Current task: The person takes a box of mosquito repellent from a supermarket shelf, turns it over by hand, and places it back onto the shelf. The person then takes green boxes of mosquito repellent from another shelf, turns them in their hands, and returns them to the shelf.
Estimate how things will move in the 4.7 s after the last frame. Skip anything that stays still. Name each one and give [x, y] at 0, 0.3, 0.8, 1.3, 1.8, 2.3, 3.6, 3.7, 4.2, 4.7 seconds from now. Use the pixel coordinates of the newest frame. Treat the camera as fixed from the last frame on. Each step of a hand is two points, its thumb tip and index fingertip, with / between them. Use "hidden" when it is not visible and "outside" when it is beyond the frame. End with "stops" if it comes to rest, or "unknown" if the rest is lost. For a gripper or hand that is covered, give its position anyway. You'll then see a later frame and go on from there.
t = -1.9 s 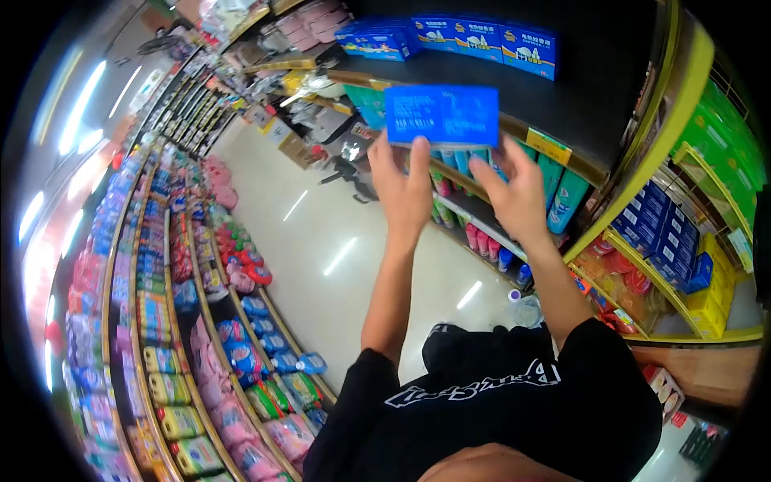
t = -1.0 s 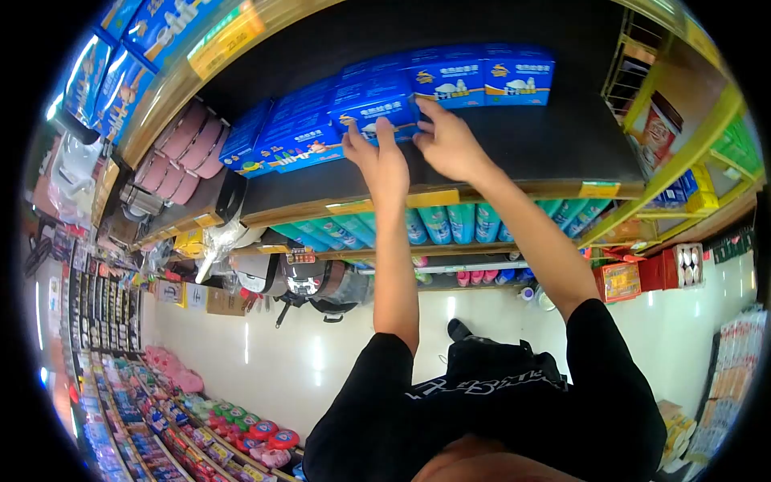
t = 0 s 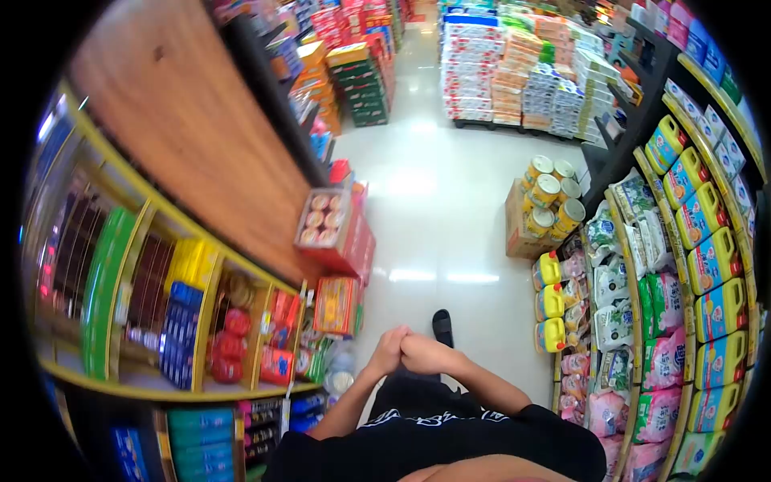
blue mosquito repellent box: [487, 20] [487, 20] [487, 20] [487, 20] [487, 20] [487, 20] [469, 11] [461, 15] [447, 32] [435, 68]
left hand: [401, 325]/[410, 338] [477, 221]/[472, 227] [510, 145]/[503, 157] [490, 64]/[486, 75] [481, 44]/[479, 52] [487, 27]/[483, 28] [477, 11]/[469, 8] [472, 12]/[465, 11] [473, 28]/[461, 31] [468, 84]/[451, 84]
right hand: [402, 353]/[402, 353] [470, 239]/[467, 240] [501, 151]/[496, 155] [486, 70]/[482, 72] [475, 44]/[474, 49] [495, 26]/[498, 28] [482, 13]/[480, 10] [475, 15]/[467, 15] [457, 26]/[442, 29] [437, 39]/[416, 42]

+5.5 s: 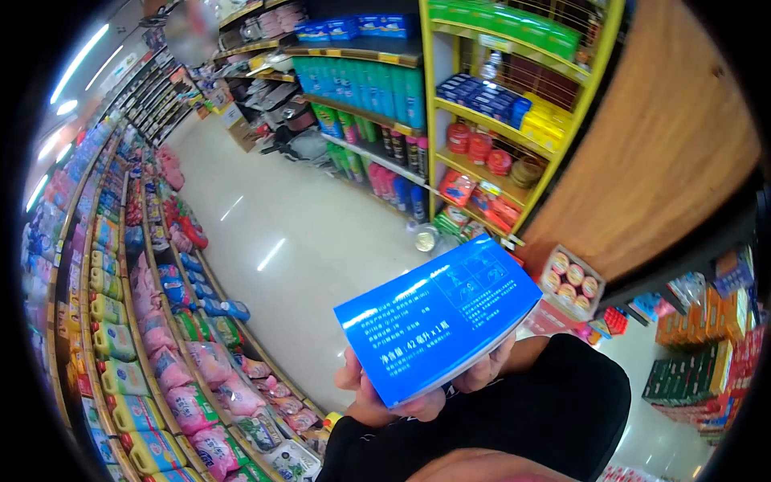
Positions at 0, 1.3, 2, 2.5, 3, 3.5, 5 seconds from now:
blue mosquito repellent box: [436, 321] [338, 41] [361, 24] [361, 27] [361, 27] hidden hidden
left hand: [397, 404]/[354, 369] [314, 48]/[312, 40] [348, 36]/[348, 26] [318, 49]/[334, 39] [290, 159]/[312, 170] [355, 231]/[382, 242] [644, 454]/[650, 444]
right hand: [478, 368]/[493, 302] [334, 48]/[348, 38] [353, 28]/[367, 22] [325, 43]/[334, 40] [284, 163]/[292, 176] [324, 247]/[336, 275] outside

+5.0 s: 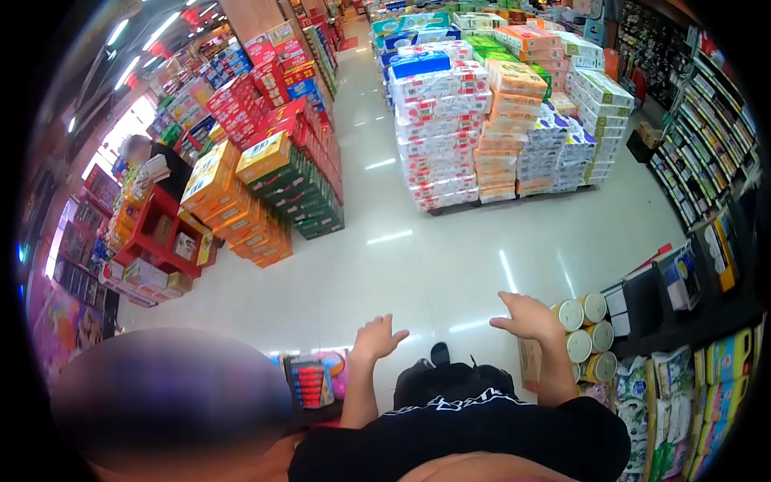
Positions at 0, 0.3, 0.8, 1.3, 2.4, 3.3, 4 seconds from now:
blue mosquito repellent box: [434, 61] [434, 61] [434, 61] [434, 61] [466, 34] [523, 250] outside
left hand: [406, 332]/[387, 319] [450, 211]/[439, 195] [449, 135]/[435, 134] [430, 82]/[416, 79] [479, 33]/[462, 37] [557, 260]/[511, 291] outside
right hand: [494, 322]/[504, 299] [497, 231]/[505, 216] [493, 111]/[496, 101] [446, 57]/[455, 53] [482, 38]/[472, 30] [532, 206]/[513, 181] outside

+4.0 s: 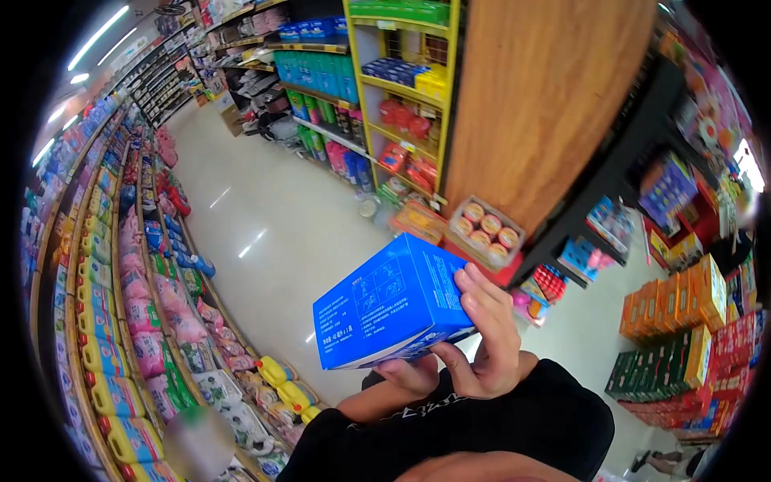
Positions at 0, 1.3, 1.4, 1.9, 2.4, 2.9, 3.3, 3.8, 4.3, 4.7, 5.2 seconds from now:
blue mosquito repellent box: [393, 304] [312, 27] [316, 24] [328, 20] [311, 25] stops
left hand: [384, 366]/[382, 311] [305, 35]/[302, 33] [311, 31]/[307, 29] [327, 24]/[327, 26] [311, 59]/[322, 61] [308, 184]/[319, 192] [340, 306]/[347, 312] [414, 428]/[428, 428] [558, 460]/[569, 446] [609, 458]/[614, 445] outside
right hand: [433, 344]/[459, 293] [313, 38]/[325, 31] [315, 32]/[329, 25] [331, 27]/[343, 22] [290, 65]/[302, 59] [273, 136]/[289, 146] [315, 248]/[334, 273] [408, 425]/[420, 443] outside outside outside

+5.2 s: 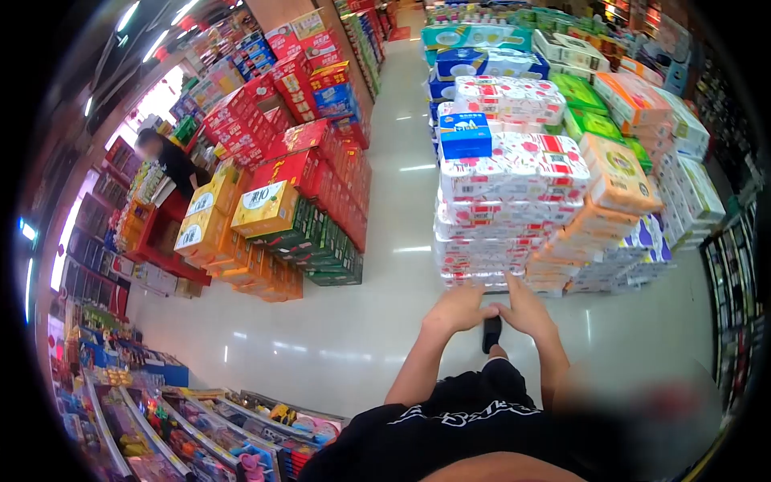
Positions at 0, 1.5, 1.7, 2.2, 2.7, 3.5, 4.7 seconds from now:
blue mosquito repellent box: [465, 135] [410, 213] [333, 345] outside hidden hidden hidden
left hand: [495, 312]/[481, 289] [396, 238]/[378, 242] [319, 371]/[295, 358] outside unknown
right hand: [494, 306]/[507, 274] [434, 205]/[431, 178] [352, 340]/[332, 300] outside unknown

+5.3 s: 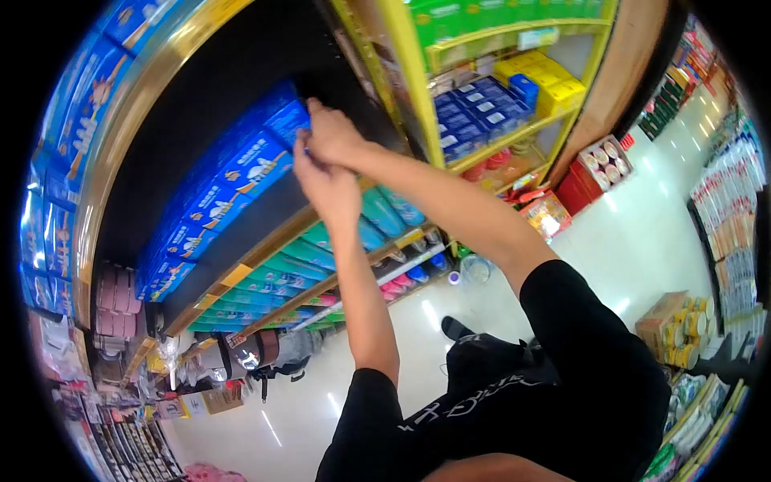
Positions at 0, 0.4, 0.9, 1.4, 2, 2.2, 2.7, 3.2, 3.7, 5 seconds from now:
left hand: [335, 147]/[301, 134] [541, 267]/[523, 245] [597, 269]/[580, 241] [612, 53]/[596, 24] [631, 28]/outside [693, 54]/[684, 33] unknown
right hand: [303, 131]/[309, 104] [538, 268]/[517, 234] [629, 210]/[625, 179] [603, 15]/outside [623, 9]/outside unknown

